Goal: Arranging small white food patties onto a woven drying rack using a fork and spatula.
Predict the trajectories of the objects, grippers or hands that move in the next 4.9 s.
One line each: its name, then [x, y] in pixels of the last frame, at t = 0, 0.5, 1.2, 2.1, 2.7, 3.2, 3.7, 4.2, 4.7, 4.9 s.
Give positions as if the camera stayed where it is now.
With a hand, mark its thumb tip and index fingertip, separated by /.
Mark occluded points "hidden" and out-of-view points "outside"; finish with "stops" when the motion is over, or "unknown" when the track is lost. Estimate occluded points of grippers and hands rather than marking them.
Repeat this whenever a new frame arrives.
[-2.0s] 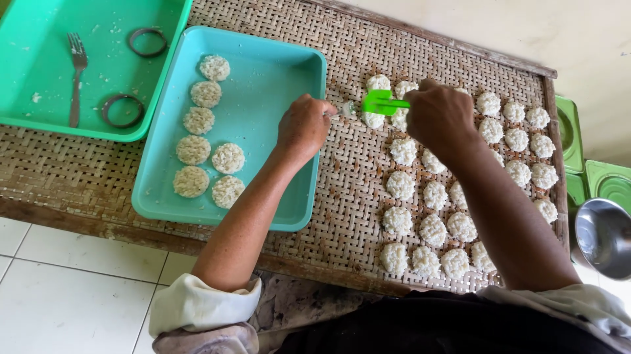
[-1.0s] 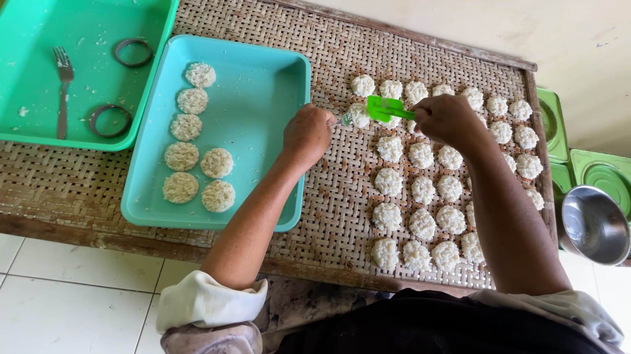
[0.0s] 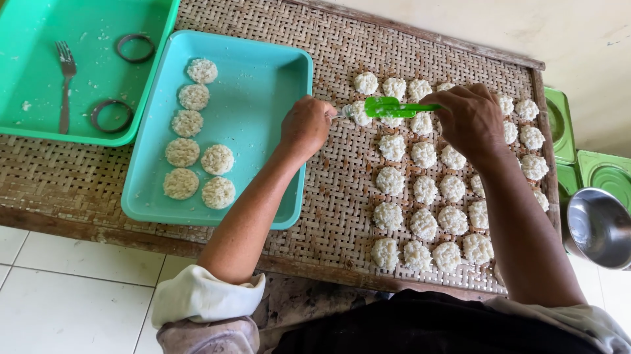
metal fork: [342, 113] [332, 105] [302, 103] [177, 193] [179, 190] [245, 153] [364, 149] [354, 145] [352, 143] [343, 144]
green plastic spatula: [396, 108] [385, 114] [394, 109] [274, 127] [251, 137] [325, 115] [395, 140] [394, 139] [404, 121] [397, 132]
white rice patty: [217, 159] [217, 159] [217, 159] [217, 159] [211, 161] [276, 125] [357, 136] [360, 140] stops
left hand: [325, 117]/[333, 115] [315, 114]/[322, 109] [280, 117]/[288, 108] [162, 212]/[173, 199] [161, 213]/[174, 197] [222, 169]/[232, 158] [348, 153]/[360, 145] [334, 153]/[344, 146] [335, 150]/[342, 146] [328, 148]/[335, 146]
right hand: [438, 107]/[425, 99] [424, 103]/[413, 102] [434, 91]/[425, 95] [302, 113]/[291, 108] [271, 125]/[258, 123] [357, 110]/[343, 103] [421, 145]/[410, 136] [425, 139]/[415, 133] [442, 128]/[429, 120] [429, 137]/[417, 129]

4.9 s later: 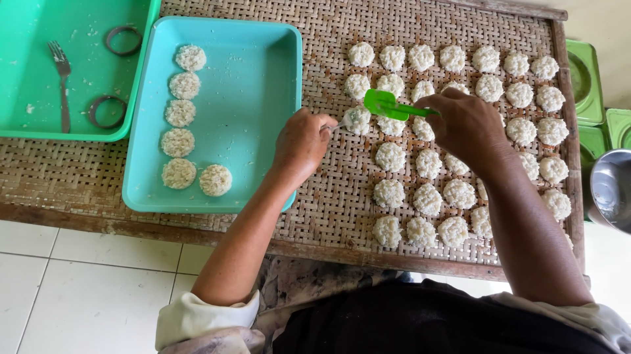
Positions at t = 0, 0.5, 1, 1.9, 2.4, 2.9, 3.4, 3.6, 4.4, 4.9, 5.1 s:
metal fork: [339, 124] [341, 131] [336, 130] [317, 114] [310, 116] [318, 122] [331, 133] [337, 134] [234, 121] [154, 203] [158, 221]
green plastic spatula: [396, 107] [395, 115] [399, 113] [380, 119] [371, 107] [378, 125] [388, 116] [390, 115] [382, 89] [274, 148] [262, 141]
left hand: [324, 129]/[332, 127] [320, 140]/[329, 132] [316, 139]/[325, 134] [302, 127]/[313, 119] [291, 130]/[302, 121] [299, 134]/[307, 128] [312, 142]/[320, 138] [316, 142]/[326, 139] [215, 145]/[224, 135] [135, 223]/[145, 215] [140, 241]/[148, 229]
right hand: [430, 110]/[417, 103] [438, 120]/[424, 109] [440, 114]/[426, 110] [418, 126]/[406, 117] [404, 106]/[400, 99] [415, 108]/[400, 106] [431, 97]/[416, 100] [435, 101]/[420, 102] [430, 82]/[415, 79] [304, 137]/[297, 132] [287, 125]/[277, 120]

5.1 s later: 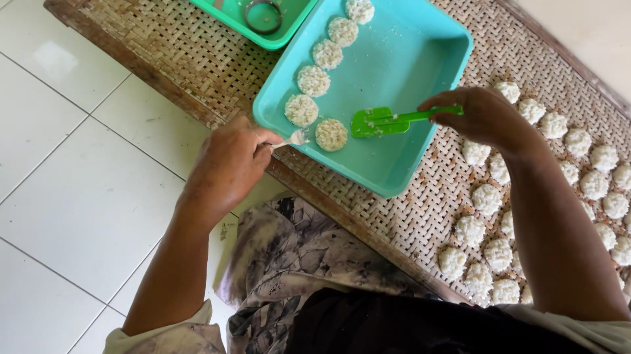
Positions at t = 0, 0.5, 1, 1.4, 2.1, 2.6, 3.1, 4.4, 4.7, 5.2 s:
metal fork: [290, 141] [289, 147] [285, 141] [294, 149] [364, 146] [468, 179] [457, 178] [442, 174] [442, 170] [436, 165]
green plastic spatula: [396, 119] [385, 102] [381, 109] [359, 120] [498, 144] [500, 173] [502, 175] [509, 178] [499, 171] [511, 177]
white rice patty: [331, 135] [331, 135] [329, 141] [315, 146] [441, 144] [453, 167] [450, 168] [452, 168] stops
left hand: [268, 150]/[275, 143] [265, 159]/[273, 153] [258, 161]/[267, 150] [267, 171]/[275, 156] [329, 168]/[341, 152] [442, 183]/[455, 178] [431, 177]/[442, 176] [419, 174]/[430, 173] [419, 171]/[427, 169] [417, 168]/[424, 163]
right hand: [433, 117]/[423, 108] [418, 86]/[405, 84] [412, 95]/[402, 91] [383, 112]/[368, 108] [550, 146]/[531, 137] [535, 175]/[521, 168] [538, 176]/[525, 169] [550, 187]/[539, 180] [541, 180]/[531, 174] [552, 189]/[545, 180]

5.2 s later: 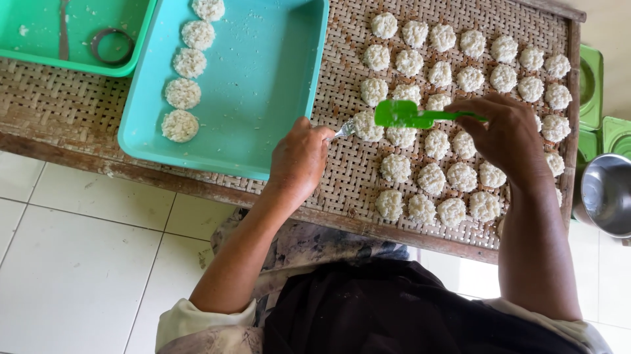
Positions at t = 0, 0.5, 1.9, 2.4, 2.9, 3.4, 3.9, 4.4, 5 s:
metal fork: [341, 131] [324, 125] [326, 131] [324, 132] [333, 138] [336, 140] [234, 121] [146, 142] [143, 150]
green plastic spatula: [418, 115] [398, 110] [392, 124] [394, 129] [408, 106] [409, 114] [347, 106] [250, 123] [232, 130]
left hand: [322, 141]/[329, 133] [304, 144]/[310, 131] [304, 147]/[312, 135] [301, 150]/[310, 137] [309, 153]/[317, 141] [313, 149]/[325, 143] [213, 146]/[224, 129] [135, 168]/[137, 153] [135, 184]/[136, 167]
right hand: [458, 113]/[449, 107] [441, 107]/[433, 97] [428, 98]/[417, 100] [439, 108]/[417, 112] [462, 77]/[454, 85] [463, 112]/[448, 107] [395, 118]/[382, 96] [284, 115]/[275, 106] [265, 125]/[255, 116]

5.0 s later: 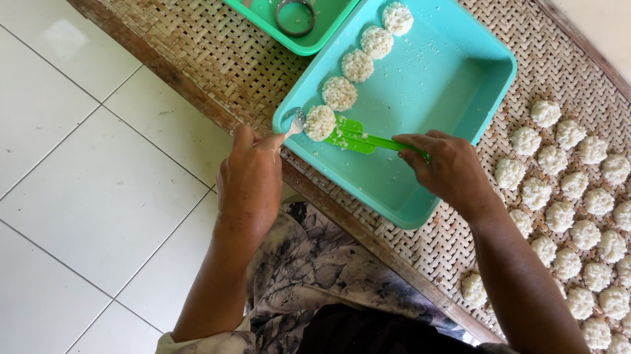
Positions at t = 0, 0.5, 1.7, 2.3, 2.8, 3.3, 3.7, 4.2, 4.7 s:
metal fork: [294, 126] [342, 133] [464, 224] [455, 223] [437, 220] stops
green plastic spatula: [366, 140] [402, 143] [497, 242] [529, 236] [509, 233] [509, 224] [515, 233] [506, 235] [500, 219]
white rice patty: [319, 123] [363, 121] [458, 213] [463, 217] [452, 218] [449, 219] stops
left hand: [272, 154]/[277, 138] [308, 164]/[323, 142] [433, 230]/[448, 220] [424, 228]/[438, 222] [411, 226]/[418, 220] [410, 226]/[420, 217] [411, 223]/[419, 215] [412, 220]/[420, 210] [411, 228]/[423, 216]
right hand: [403, 151]/[395, 138] [442, 160]/[434, 149] [530, 265]/[521, 249] [570, 266]/[570, 258] [547, 258]/[544, 251] [551, 247]/[547, 243] [557, 264]/[554, 252] [543, 261]/[540, 251] [536, 239]/[532, 232]

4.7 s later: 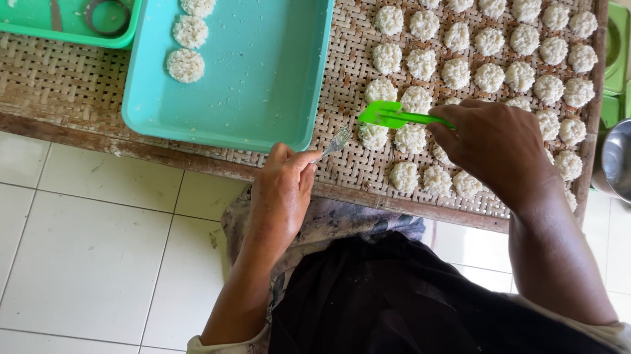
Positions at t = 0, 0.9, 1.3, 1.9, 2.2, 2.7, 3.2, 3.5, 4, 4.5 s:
metal fork: [334, 145] [339, 152] [354, 147] [357, 138] [348, 130] [160, 88] [136, 81] [116, 72] [116, 77] [175, 93]
green plastic spatula: [398, 116] [420, 127] [429, 121] [422, 120] [419, 117] [308, 66] [223, 59] [207, 55] [187, 52] [349, 75]
white rice patty: [373, 135] [372, 132] [369, 129] [369, 127] [367, 120] [377, 129] stops
white rice patty: [185, 65] [185, 65] [185, 65] [185, 65] [185, 65] [185, 65] [185, 65] [158, 49] [145, 46] [295, 60]
left hand: [310, 169]/[317, 152] [314, 173]/[321, 158] [330, 166]/[337, 154] [330, 158]/[337, 146] [324, 149]/[331, 136] [155, 132]/[151, 112] [136, 118]/[130, 102] [123, 115]/[113, 96] [123, 118]/[112, 97] [167, 146]/[156, 130]
right hand: [433, 120]/[437, 113] [474, 125]/[460, 122] [480, 127]/[472, 115] [468, 123]/[458, 117] [465, 121]/[457, 112] [360, 72]/[348, 52] [265, 54]/[251, 46] [247, 52]/[231, 46] [223, 57]/[206, 44] [396, 95]/[383, 70]

